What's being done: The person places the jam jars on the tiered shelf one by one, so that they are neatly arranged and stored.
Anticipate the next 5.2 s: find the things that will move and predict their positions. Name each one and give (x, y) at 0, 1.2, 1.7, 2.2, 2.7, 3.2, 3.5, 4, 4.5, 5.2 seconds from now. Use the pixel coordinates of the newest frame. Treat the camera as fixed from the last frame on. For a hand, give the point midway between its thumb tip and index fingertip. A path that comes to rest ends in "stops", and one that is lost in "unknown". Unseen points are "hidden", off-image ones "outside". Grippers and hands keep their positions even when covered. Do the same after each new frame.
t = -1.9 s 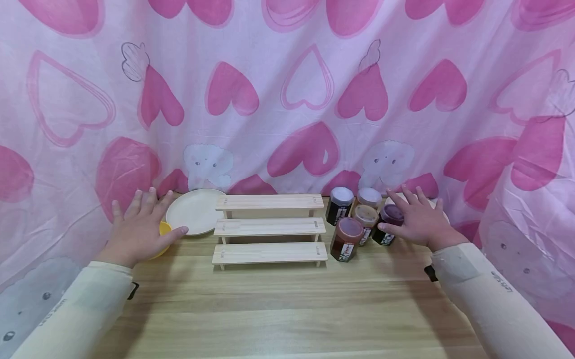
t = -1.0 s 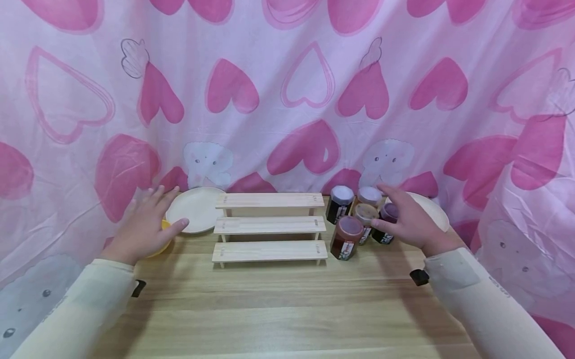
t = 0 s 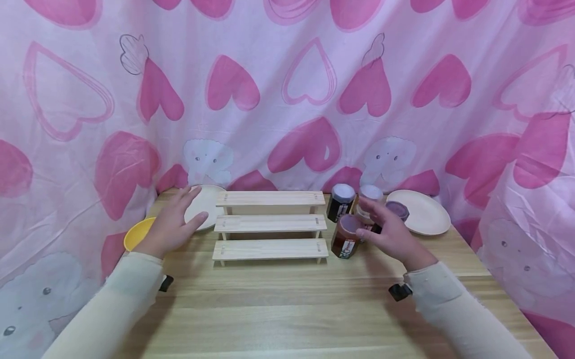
left hand: (203, 200) (221, 193) (227, 191) stops
right hand: (360, 216) (354, 220) (352, 220) (348, 223) stops

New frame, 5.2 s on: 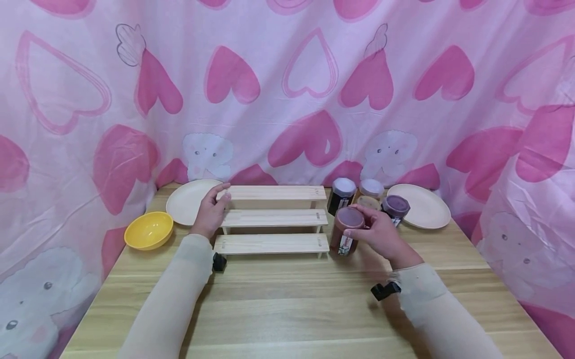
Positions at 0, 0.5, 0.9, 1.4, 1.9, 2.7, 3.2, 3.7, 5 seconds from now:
red jam jar: (346, 230) (343, 218) (334, 207) (315, 199) (298, 191) (266, 182) (251, 174) (242, 174) (241, 175)
right hand: (347, 220) (344, 205) (334, 195) (313, 186) (294, 179) (261, 167) (246, 158) (235, 159) (255, 163)

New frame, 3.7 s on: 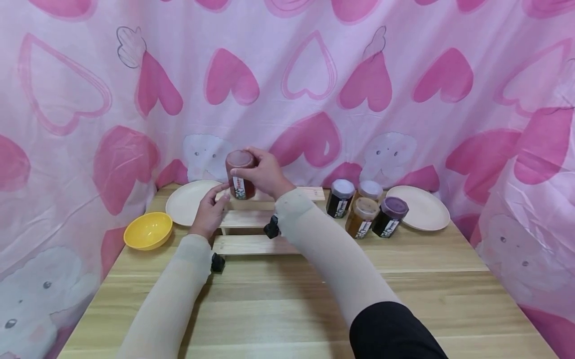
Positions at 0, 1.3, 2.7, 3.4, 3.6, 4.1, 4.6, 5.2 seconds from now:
right hand: (234, 160) (253, 164) (362, 181) (372, 192) (371, 194) (370, 200) (365, 203) (364, 208)

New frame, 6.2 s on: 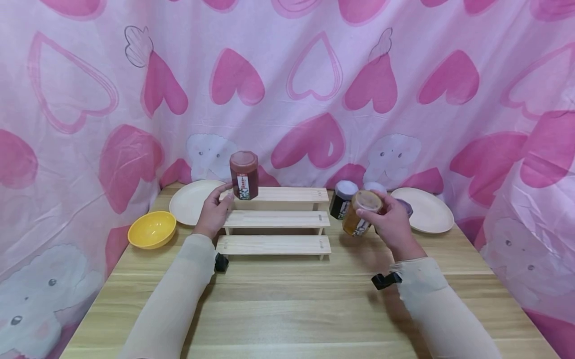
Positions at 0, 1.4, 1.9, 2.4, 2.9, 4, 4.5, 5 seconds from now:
amber jam jar with speckled top: (361, 213) (326, 188) (314, 181) (307, 179) stops
right hand: (366, 199) (327, 171) (313, 164) (306, 162) (305, 161) (348, 168) (396, 172) (412, 187)

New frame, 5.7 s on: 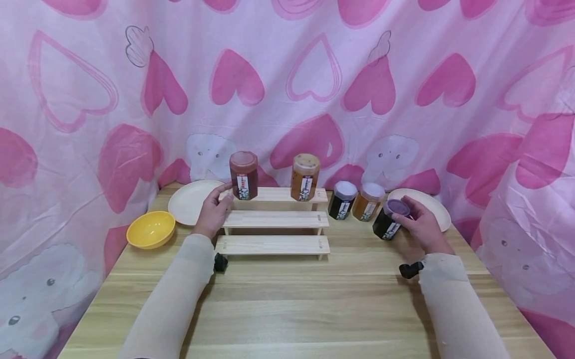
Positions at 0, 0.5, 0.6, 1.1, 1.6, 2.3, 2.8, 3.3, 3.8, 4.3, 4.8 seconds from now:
dark purple jam jar: (391, 219) (390, 219) (390, 219) (386, 222) (377, 219) (343, 219) (313, 219) (292, 214) (280, 210) (277, 206) (275, 205)
right hand: (401, 206) (398, 208) (398, 208) (394, 207) (383, 204) (348, 204) (314, 203) (291, 199) (278, 194) (275, 191) (275, 190)

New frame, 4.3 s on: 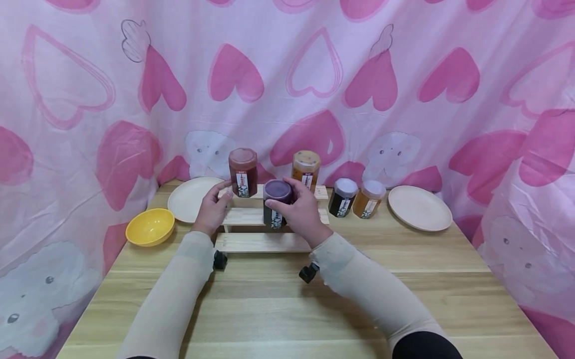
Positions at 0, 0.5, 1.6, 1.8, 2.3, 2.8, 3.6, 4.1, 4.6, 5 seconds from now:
yellow jam jar with white lid: (368, 199) (368, 199) (368, 199) (368, 199) (368, 199) (366, 200) (367, 205) (365, 214) (345, 223) (324, 232)
right hand: (274, 189) (274, 187) (354, 182) (369, 179) (383, 178) (375, 185) (374, 190) (369, 198) (350, 208) (327, 216)

